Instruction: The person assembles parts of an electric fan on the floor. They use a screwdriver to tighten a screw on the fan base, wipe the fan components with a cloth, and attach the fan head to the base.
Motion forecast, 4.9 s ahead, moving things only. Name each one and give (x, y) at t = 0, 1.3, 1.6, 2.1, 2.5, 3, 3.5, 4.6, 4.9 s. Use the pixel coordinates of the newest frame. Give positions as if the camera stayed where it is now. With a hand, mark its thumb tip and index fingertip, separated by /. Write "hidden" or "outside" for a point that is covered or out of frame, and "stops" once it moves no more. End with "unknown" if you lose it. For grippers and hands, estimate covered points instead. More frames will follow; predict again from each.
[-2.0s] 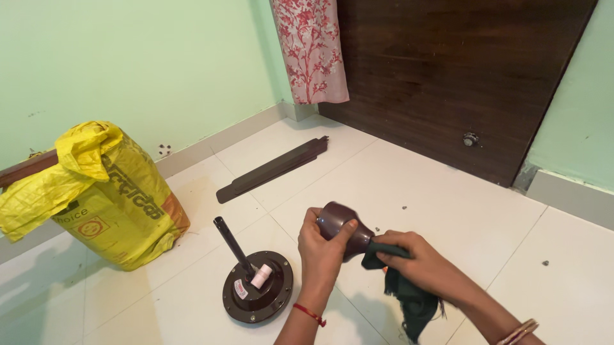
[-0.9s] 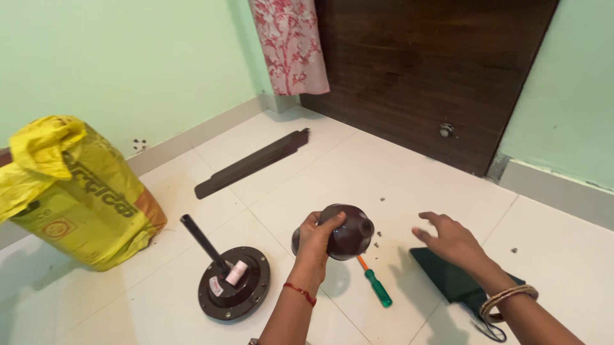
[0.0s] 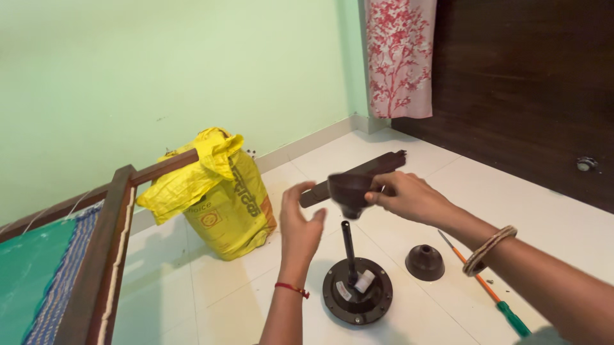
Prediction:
dark brown fan canopy cup: (350, 193) (334, 192) (337, 189) (330, 193) stops
dark fan motor with rod: (357, 289) (357, 275) stops
left hand: (323, 210)/(312, 188) (349, 232)/(345, 233) stops
right hand: (364, 198)/(372, 200) (350, 196)/(354, 191) (346, 199)/(357, 199) (347, 194)/(350, 190) (345, 206)/(354, 201) (347, 202)/(352, 195) (345, 200)/(347, 174) (339, 215)/(346, 188) (351, 205)/(351, 190)

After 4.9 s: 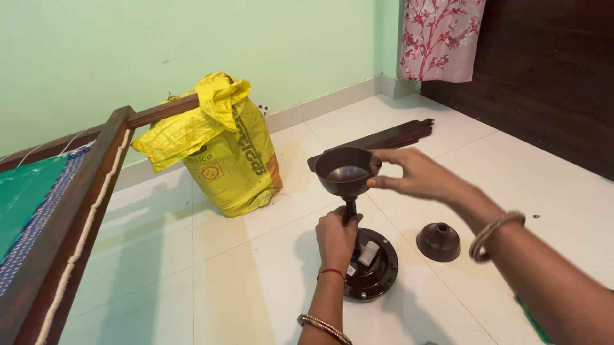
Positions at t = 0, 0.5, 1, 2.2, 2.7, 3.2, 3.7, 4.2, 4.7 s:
left hand: (360, 216)/(354, 218) (360, 218)/(353, 222) (319, 148)/(322, 156) (306, 182)/(319, 195) (355, 208)/(348, 209) (358, 208)/(351, 204) stops
right hand: (368, 187)/(368, 168) (369, 212)/(367, 184) (352, 229)/(354, 226) (348, 227)/(351, 224) (381, 196)/(375, 187) (367, 155)/(352, 140) (386, 160)/(379, 152) (372, 167)/(378, 171) (377, 175)/(382, 159)

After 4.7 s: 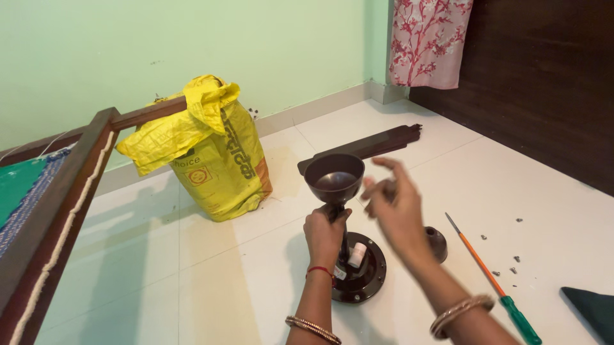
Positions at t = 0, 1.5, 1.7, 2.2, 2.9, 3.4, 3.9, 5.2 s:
left hand: (349, 212)/(342, 209) (351, 212)/(344, 214) (352, 213)/(346, 212) (353, 232)/(345, 228) (350, 232)/(346, 225) stops
right hand: (366, 179)/(370, 163) (365, 178)/(364, 179) (368, 162)/(363, 160) (371, 183)/(378, 170) (362, 161)/(353, 144) (353, 195)/(352, 193) (360, 165)/(360, 161) (372, 184)/(386, 168)

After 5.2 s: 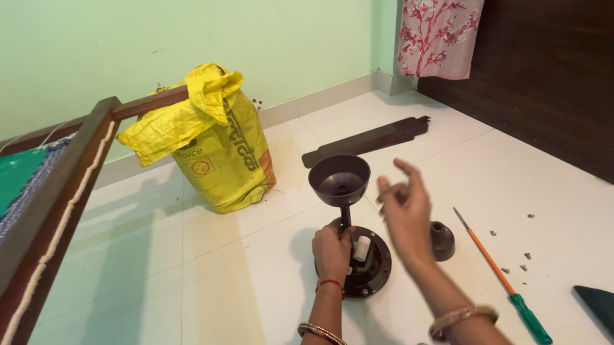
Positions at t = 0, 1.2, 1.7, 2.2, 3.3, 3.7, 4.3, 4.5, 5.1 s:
dark brown fan canopy cup: (339, 179) (348, 182) (346, 183) (347, 184) (342, 187) (341, 188) (345, 191) stops
left hand: (352, 229)/(347, 222) (352, 228)/(349, 221) (352, 228)/(348, 221) (350, 229)/(349, 220) (350, 227)/(347, 223) (349, 228)/(347, 224) (338, 230)/(339, 222) (299, 173)/(305, 180) (325, 207)/(319, 212)
right hand: (378, 177)/(392, 161) (352, 200)/(349, 207) (376, 168)/(372, 163) (356, 193)/(380, 172) (365, 188)/(372, 179) (363, 165)/(359, 165) (350, 236)/(350, 220) stops

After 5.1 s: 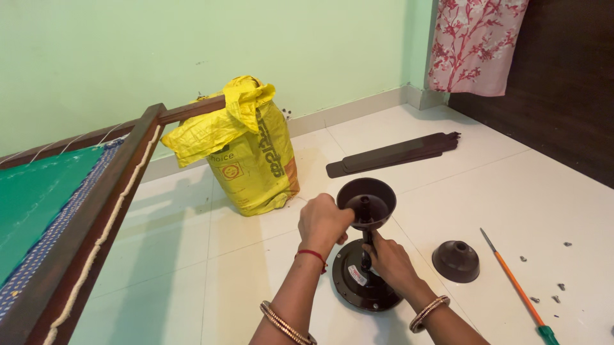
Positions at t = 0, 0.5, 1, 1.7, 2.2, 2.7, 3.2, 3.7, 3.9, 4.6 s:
left hand: (344, 213)/(338, 218) (355, 171)/(358, 173) (343, 202)/(333, 191) (352, 175)/(356, 174) (339, 202)/(332, 192) (347, 184)/(349, 179) (336, 201)/(330, 199) (341, 195)/(338, 189) (339, 194)/(337, 207) (375, 241)/(371, 235)
right hand: (365, 245)/(370, 232) (363, 245)/(369, 234) (364, 247)/(369, 237) (365, 247)/(370, 239) (365, 247)/(370, 238) (367, 247)/(373, 242) (367, 247)/(372, 238) (367, 244)/(372, 237) (368, 244)/(372, 239) (395, 207)/(399, 207)

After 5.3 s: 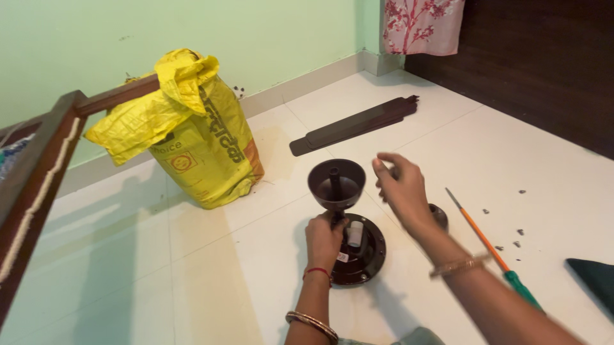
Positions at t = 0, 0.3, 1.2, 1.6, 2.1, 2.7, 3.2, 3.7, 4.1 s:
right hand: (369, 164)/(375, 159) (361, 190)/(364, 178) (359, 193)/(361, 186) (358, 172)/(354, 169) (349, 196)/(356, 179) (358, 185)/(361, 176) (357, 189)/(358, 178) (365, 187)/(372, 176) (359, 191)/(359, 180)

